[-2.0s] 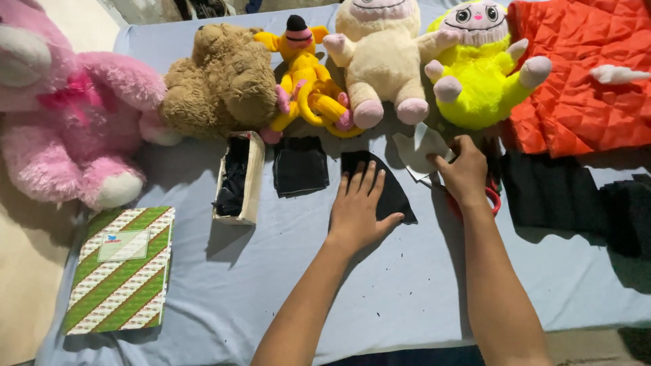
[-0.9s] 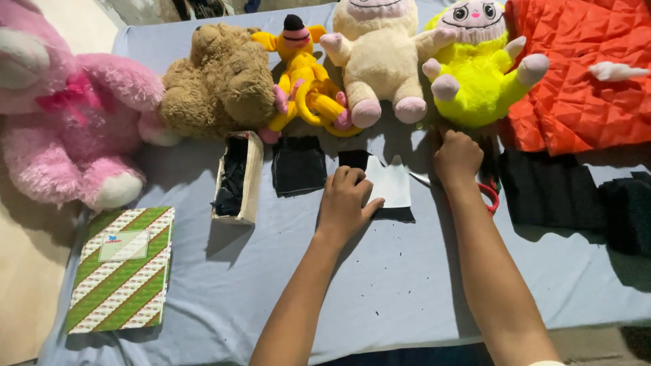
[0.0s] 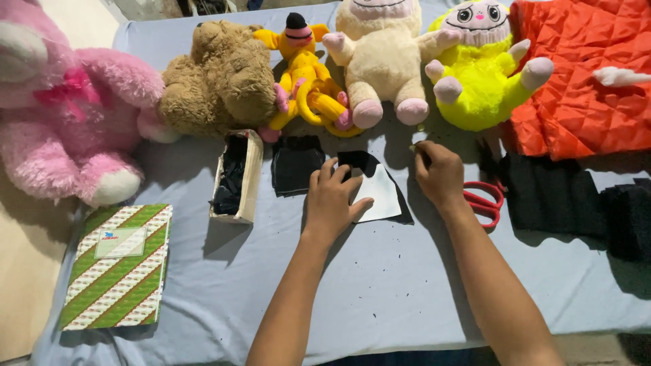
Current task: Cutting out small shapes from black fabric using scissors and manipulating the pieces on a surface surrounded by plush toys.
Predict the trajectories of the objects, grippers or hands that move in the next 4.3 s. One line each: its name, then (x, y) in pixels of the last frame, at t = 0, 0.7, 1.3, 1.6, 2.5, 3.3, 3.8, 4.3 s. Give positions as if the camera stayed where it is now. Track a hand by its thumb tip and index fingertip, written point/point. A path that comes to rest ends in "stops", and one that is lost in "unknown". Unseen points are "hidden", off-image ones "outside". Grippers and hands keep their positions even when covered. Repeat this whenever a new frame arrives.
small yellow chalk piece: (413, 148) (413, 149) (413, 148) (408, 151) (381, 171) (382, 171) (380, 170) (369, 180)
left hand: (372, 200)/(360, 181) (364, 197)/(352, 180) (350, 181)/(346, 168) (366, 218)/(362, 191) (356, 202)/(358, 189) (356, 204)/(356, 191) (355, 204)/(357, 191) (351, 191)/(355, 182)
right hand: (418, 153)/(415, 146) (418, 154)/(416, 150) (420, 153)/(416, 146) (414, 156)/(409, 152) (388, 172)/(383, 168) (388, 172)/(382, 169) (387, 171)/(382, 169) (376, 183)/(371, 179)

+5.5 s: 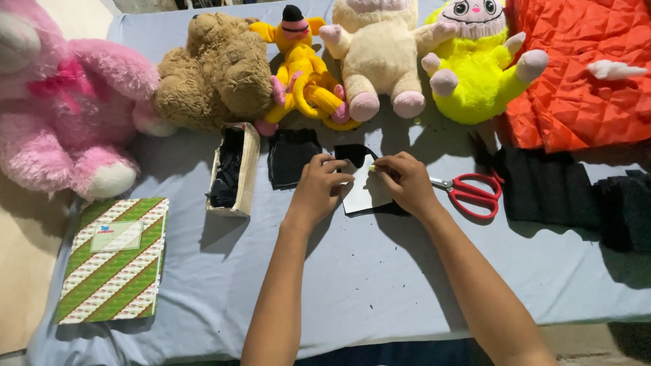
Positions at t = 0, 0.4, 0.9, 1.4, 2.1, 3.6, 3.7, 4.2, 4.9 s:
white paper pattern template: (363, 190) (377, 189) (372, 191) (371, 175) (369, 174) (367, 182) (367, 183) stops
small yellow chalk piece: (372, 168) (377, 162) (379, 170) (348, 211) hidden hidden hidden hidden hidden
left hand: (341, 192)/(352, 182) (369, 197)/(363, 192) (352, 208)/(366, 194) (350, 212)/(366, 194) (348, 210)/(363, 196) (356, 218)/(364, 200) stops
right hand: (381, 170)/(375, 165) (381, 162)/(375, 158) (387, 175)/(379, 166) (359, 211)/(350, 208) (359, 213)/(356, 211) (376, 206)/(368, 204) (375, 208)/(365, 205) (378, 208)/(369, 205) (388, 207)/(377, 205)

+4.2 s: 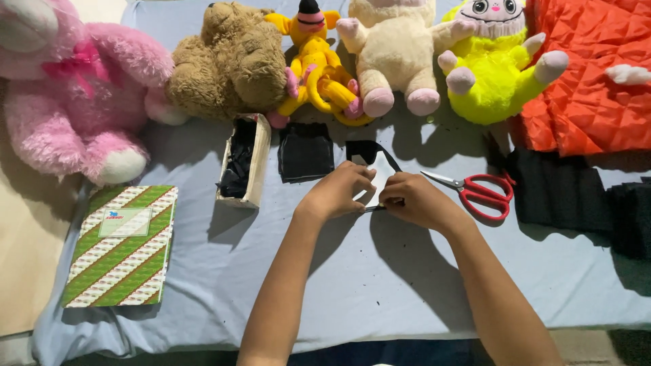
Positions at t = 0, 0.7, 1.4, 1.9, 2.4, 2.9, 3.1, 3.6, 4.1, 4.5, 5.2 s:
small yellow chalk piece: hidden hidden hidden (413, 177) (414, 168) hidden hidden hidden hidden hidden (404, 189)
left hand: (366, 214)/(374, 194) (365, 214)/(374, 195) (368, 215)/(375, 196) (395, 205)/(374, 191) (391, 199)/(374, 188) (363, 187)/(363, 174) (359, 191)/(360, 180) (361, 191)/(361, 179) (361, 196)/(378, 190) (391, 196)/(373, 191) (397, 196)/(383, 165)
right hand: (388, 205)/(379, 202) (398, 204)/(386, 202) (405, 202)/(398, 202) (420, 181)/(412, 174) (421, 172)/(416, 165) (397, 185)/(391, 179) (397, 183)/(391, 177) (396, 185)/(392, 181) (398, 184)/(392, 179) (398, 182)/(392, 176) (412, 190)/(405, 184)

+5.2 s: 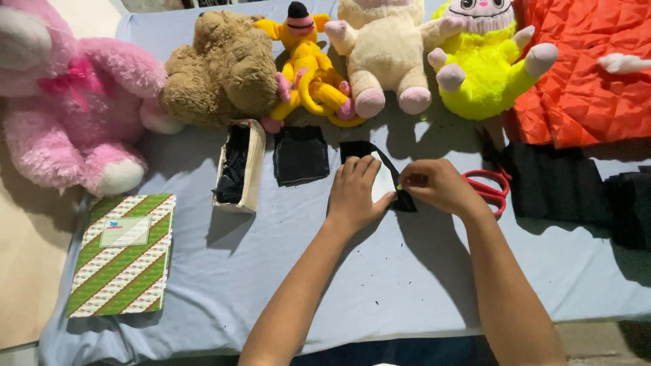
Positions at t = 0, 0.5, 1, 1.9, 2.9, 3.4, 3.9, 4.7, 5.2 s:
small yellow chalk piece: (400, 187) (399, 199) (404, 180) hidden hidden hidden (393, 167) (395, 176) (396, 182)
left hand: (394, 194)/(379, 164) (394, 195)/(379, 164) (393, 194)/(379, 161) (382, 200)/(377, 164) (371, 203)/(378, 161) (381, 199)/(378, 162) (389, 196)/(382, 164) (391, 192)/(384, 171) (393, 191)/(384, 171)
right hand: (407, 187)/(400, 182) (410, 197)/(405, 198) (411, 187)/(403, 178) (383, 152)/(380, 150) (392, 161)/(386, 165) (398, 169)/(395, 172) (399, 164)/(396, 163) (404, 191)/(399, 192) (397, 184)/(401, 182)

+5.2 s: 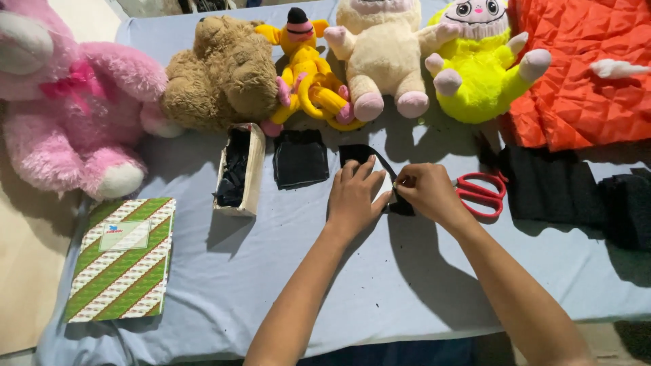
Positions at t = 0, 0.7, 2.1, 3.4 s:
white paper pattern template: (384, 187) (385, 186) (369, 174) (360, 173)
small yellow chalk piece: (395, 185) (406, 193) (385, 160) hidden
left hand: (391, 194)/(383, 174) (393, 193)/(384, 174) (381, 199)/(382, 183) (387, 194)/(371, 195)
right hand: (396, 187)/(400, 186) (415, 196)/(408, 195) (391, 158)/(387, 154) (356, 152)/(353, 157)

